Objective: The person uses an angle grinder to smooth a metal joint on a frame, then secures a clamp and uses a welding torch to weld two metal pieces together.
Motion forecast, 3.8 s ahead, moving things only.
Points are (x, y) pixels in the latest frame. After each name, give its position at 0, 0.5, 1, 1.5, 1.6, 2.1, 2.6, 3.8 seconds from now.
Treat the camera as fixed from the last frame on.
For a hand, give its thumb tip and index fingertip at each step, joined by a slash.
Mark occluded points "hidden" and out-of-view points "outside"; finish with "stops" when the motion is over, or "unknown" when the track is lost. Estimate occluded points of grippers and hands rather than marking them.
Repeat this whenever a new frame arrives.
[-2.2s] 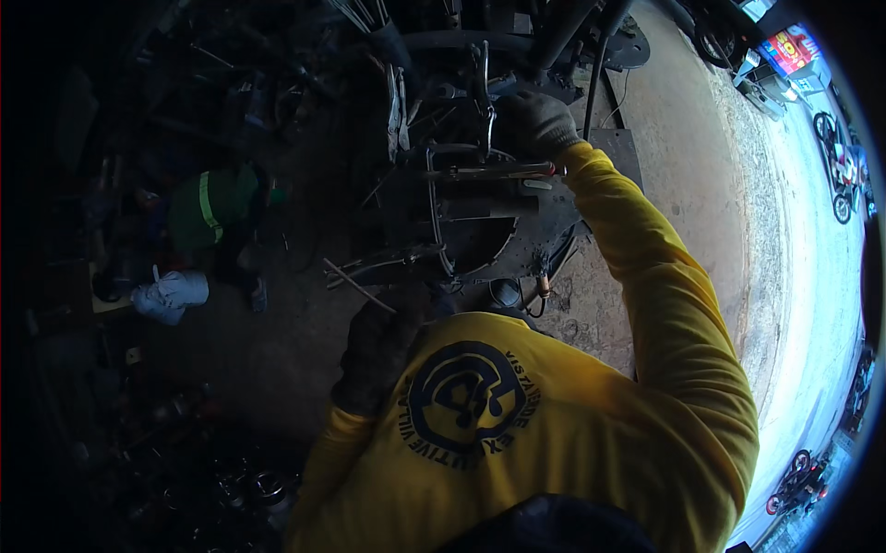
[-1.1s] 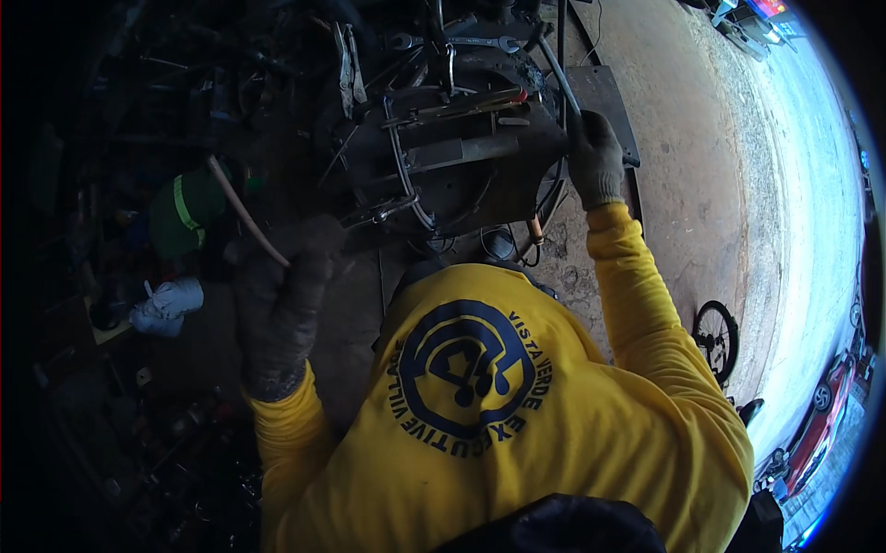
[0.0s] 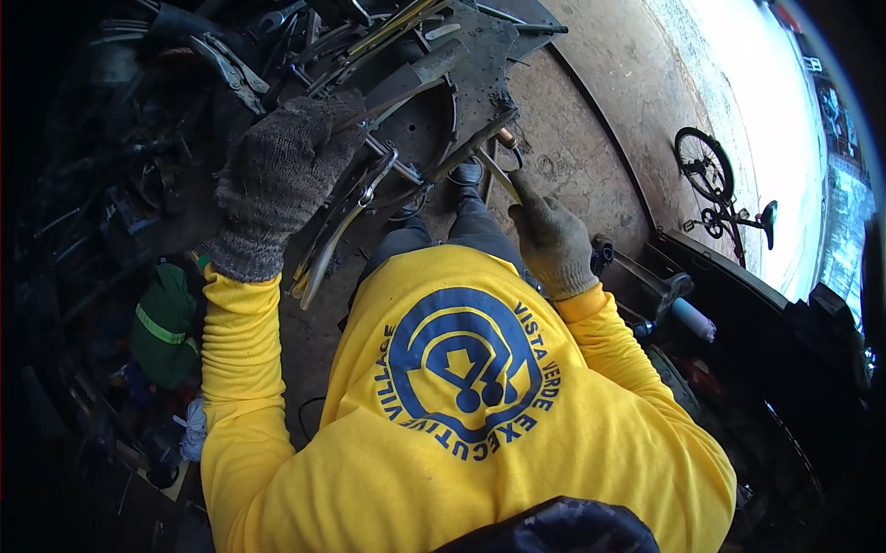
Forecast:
metal chipping hammer: (491, 165) (482, 164) (484, 167) (512, 150) (486, 170) (510, 148) (481, 166) hidden
right hand: (514, 215)/(516, 174) (512, 210)/(509, 169) (506, 219)/(507, 174) (516, 209)/(525, 168) (506, 222)/(507, 180) (518, 204)/(526, 164) (515, 225)/(511, 177) (488, 268)/(490, 219)

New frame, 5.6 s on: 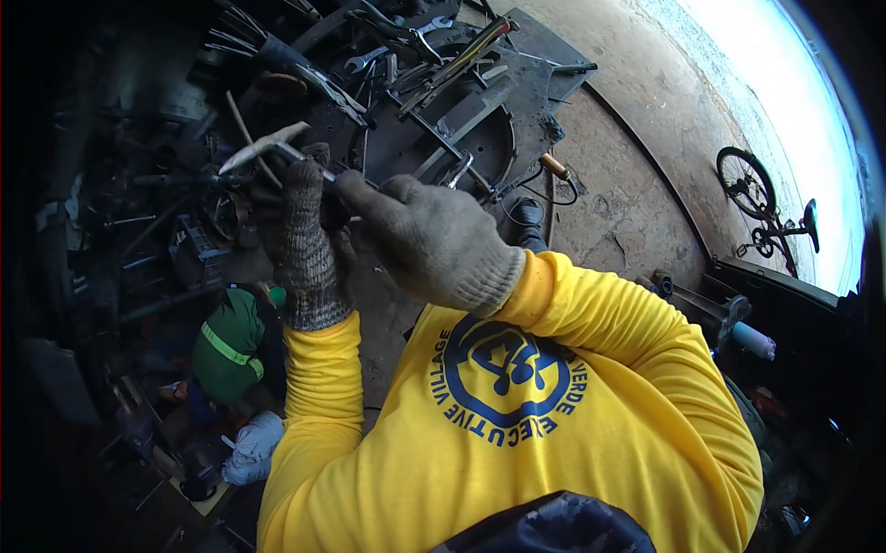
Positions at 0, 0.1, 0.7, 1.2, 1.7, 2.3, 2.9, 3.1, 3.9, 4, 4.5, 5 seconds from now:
short curved metal rod: (252, 141) (237, 163) hidden hidden (302, 143) (467, 99) (510, 114) (514, 109) (485, 105) (479, 104) (485, 97) (479, 108)
metal chipping hammer: (296, 155) (283, 181) (307, 210) hidden hidden hidden hidden hidden hidden hidden hidden hidden
left hand: (306, 163)/(294, 138) (287, 179)/(275, 167) (317, 148)/(303, 120) (334, 108)/(324, 88) (302, 175)/(306, 171) (511, 148)/(506, 144) (549, 161)/(534, 144) (544, 173)/(517, 139) (521, 160)/(503, 120) (521, 165)/(505, 125) (521, 166)/(509, 122) (509, 164)/(508, 125)
right hand: (371, 245)/(349, 183) (351, 275)/(333, 213) (508, 252)/(506, 201) (500, 244)/(499, 199) (520, 227)/(521, 188) (500, 232)/(505, 206) (528, 197)/(520, 185) (528, 176)/(520, 172) (511, 180)/(508, 177) (509, 180)/(507, 175) (509, 183)/(507, 179) (504, 187)/(498, 182)

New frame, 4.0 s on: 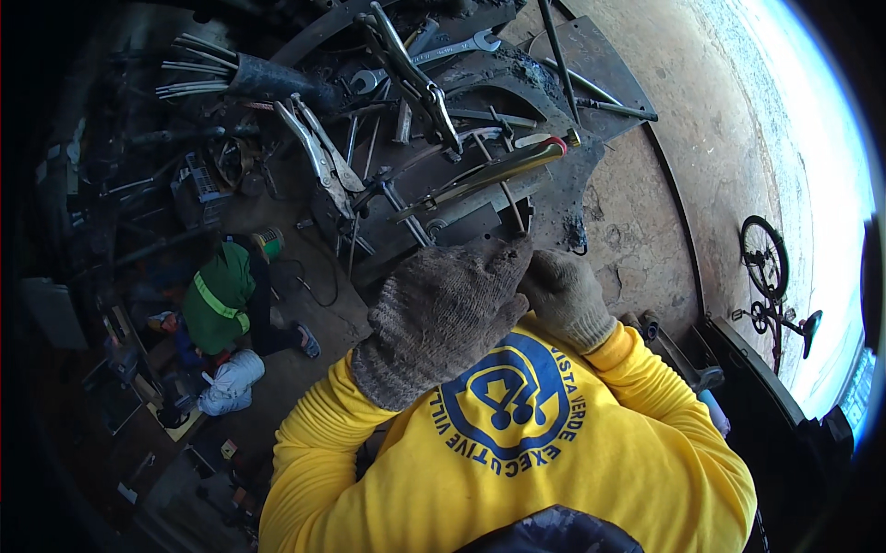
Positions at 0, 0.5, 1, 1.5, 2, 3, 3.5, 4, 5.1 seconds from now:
short curved metal rod: (504, 185) (513, 178) (502, 193) (503, 227) (502, 256) (501, 253) (518, 249) hidden (510, 260)
left hand: (521, 304)/(521, 245) (520, 308)/(526, 247) (508, 298)/(525, 249) (495, 251)/(514, 236) (494, 238)/(517, 228) (501, 238)/(521, 227) (500, 243)/(516, 228) (504, 255)/(511, 236) (501, 245)/(515, 219)
right hand: (512, 279)/(512, 266) (511, 280)/(512, 267) (504, 283)/(501, 268) (497, 275)/(493, 264) (496, 282)/(494, 266) (493, 279)/(491, 264) (488, 281)/(491, 264) (488, 292)/(496, 283) (541, 302)/(537, 289)

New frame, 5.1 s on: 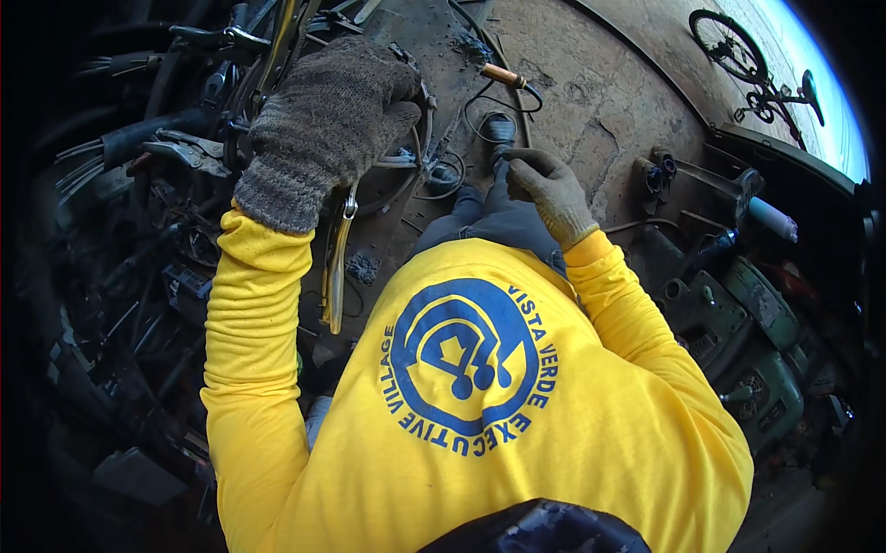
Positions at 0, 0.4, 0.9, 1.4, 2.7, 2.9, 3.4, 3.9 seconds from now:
short curved metal rod: (426, 122) (428, 124) (430, 114) (433, 120) (433, 115) (433, 117) (430, 113) (416, 79)
left hand: (405, 113)/(402, 80) (402, 109)/(400, 78) (409, 110)/(407, 77) (411, 115)/(406, 85) (414, 112)/(404, 87) (416, 113)/(406, 88) (413, 111)/(407, 86) (402, 137)/(402, 114)
right hand: (513, 161)/(504, 154) (424, 169)/(454, 139) (415, 163)/(456, 133) (420, 160)/(457, 134) (416, 154)/(461, 102) (416, 157)/(458, 107) (449, 121)/(497, 71) (446, 85)/(436, 76)

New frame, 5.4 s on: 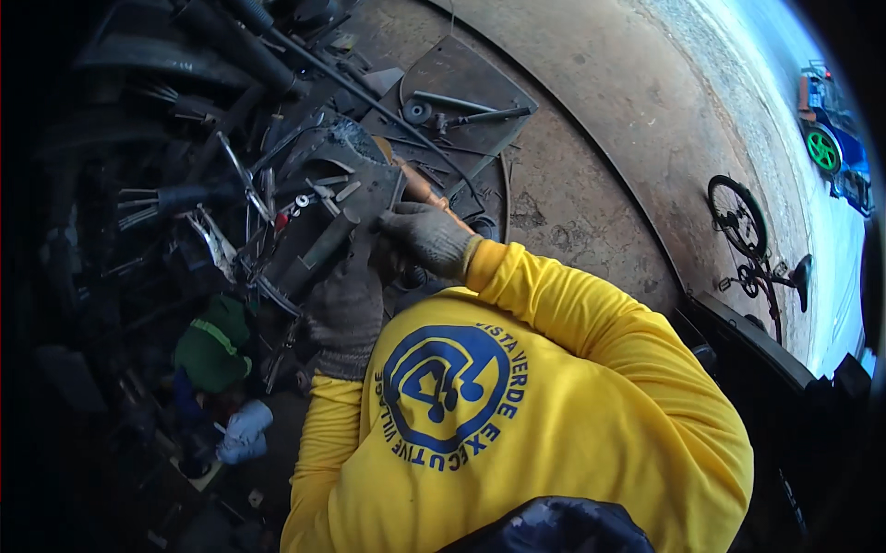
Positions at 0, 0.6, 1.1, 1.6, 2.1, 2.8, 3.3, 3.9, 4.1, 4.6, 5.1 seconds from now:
short curved metal rod: (393, 198) (402, 219) (409, 226) (390, 216) (400, 212) (395, 202) (359, 268) stops
orange angle grinder: (418, 187) (418, 187) (421, 189) (419, 189) (435, 195) (517, 241) (453, 305) (389, 441) (373, 444) (431, 358) (457, 225)
left hand: (363, 271)/(357, 238) (376, 267)/(368, 240) (381, 269)/(370, 241) (370, 266)/(359, 247) (383, 256)/(367, 257) (382, 238)/(371, 231) (541, 328)/(507, 245) (470, 380)/(497, 300) (461, 385)/(487, 312) (538, 316)/(527, 255) (528, 244)/(513, 187)
right hand: (378, 215)/(371, 226) (474, 205)/(474, 213) (457, 243)/(475, 228) (451, 245)/(466, 228) (480, 245)/(488, 239) (541, 314)/(552, 306) (503, 310)/(530, 291) (462, 392)/(455, 350) (456, 390)/(454, 351) (449, 292)/(490, 177) (460, 181)/(481, 116)

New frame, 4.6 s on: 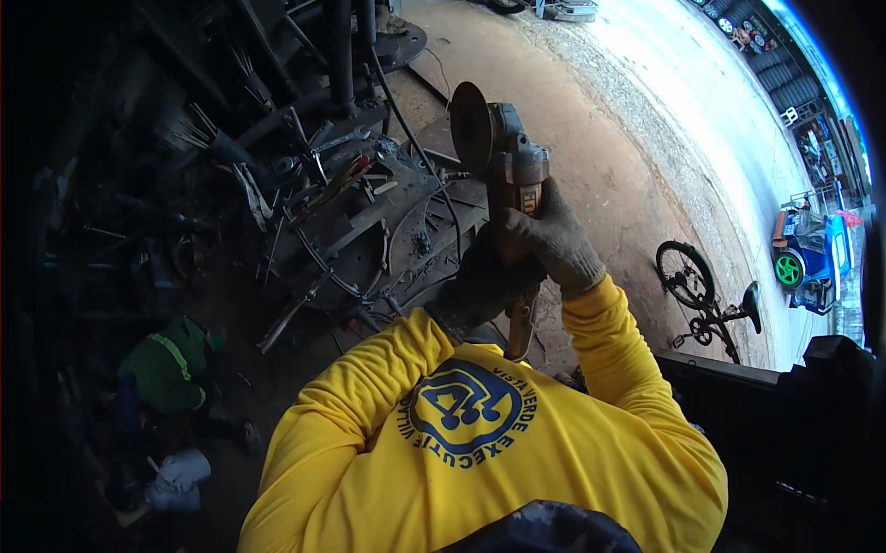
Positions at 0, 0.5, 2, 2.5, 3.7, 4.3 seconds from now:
orange angle grinder: (518, 207) (518, 180) (520, 201) (514, 213) (506, 220) (505, 222)
left hand: (551, 264)/(538, 225) (533, 229)/(520, 194) (418, 231)/(411, 217) (404, 227)/(410, 206) (401, 221)/(396, 213) (399, 222)/(395, 212)
right hand: (497, 223)/(515, 170) (494, 171)/(504, 142) (502, 207)/(502, 175) (496, 226)/(499, 192) (489, 229)/(491, 194) (487, 231)/(490, 195)

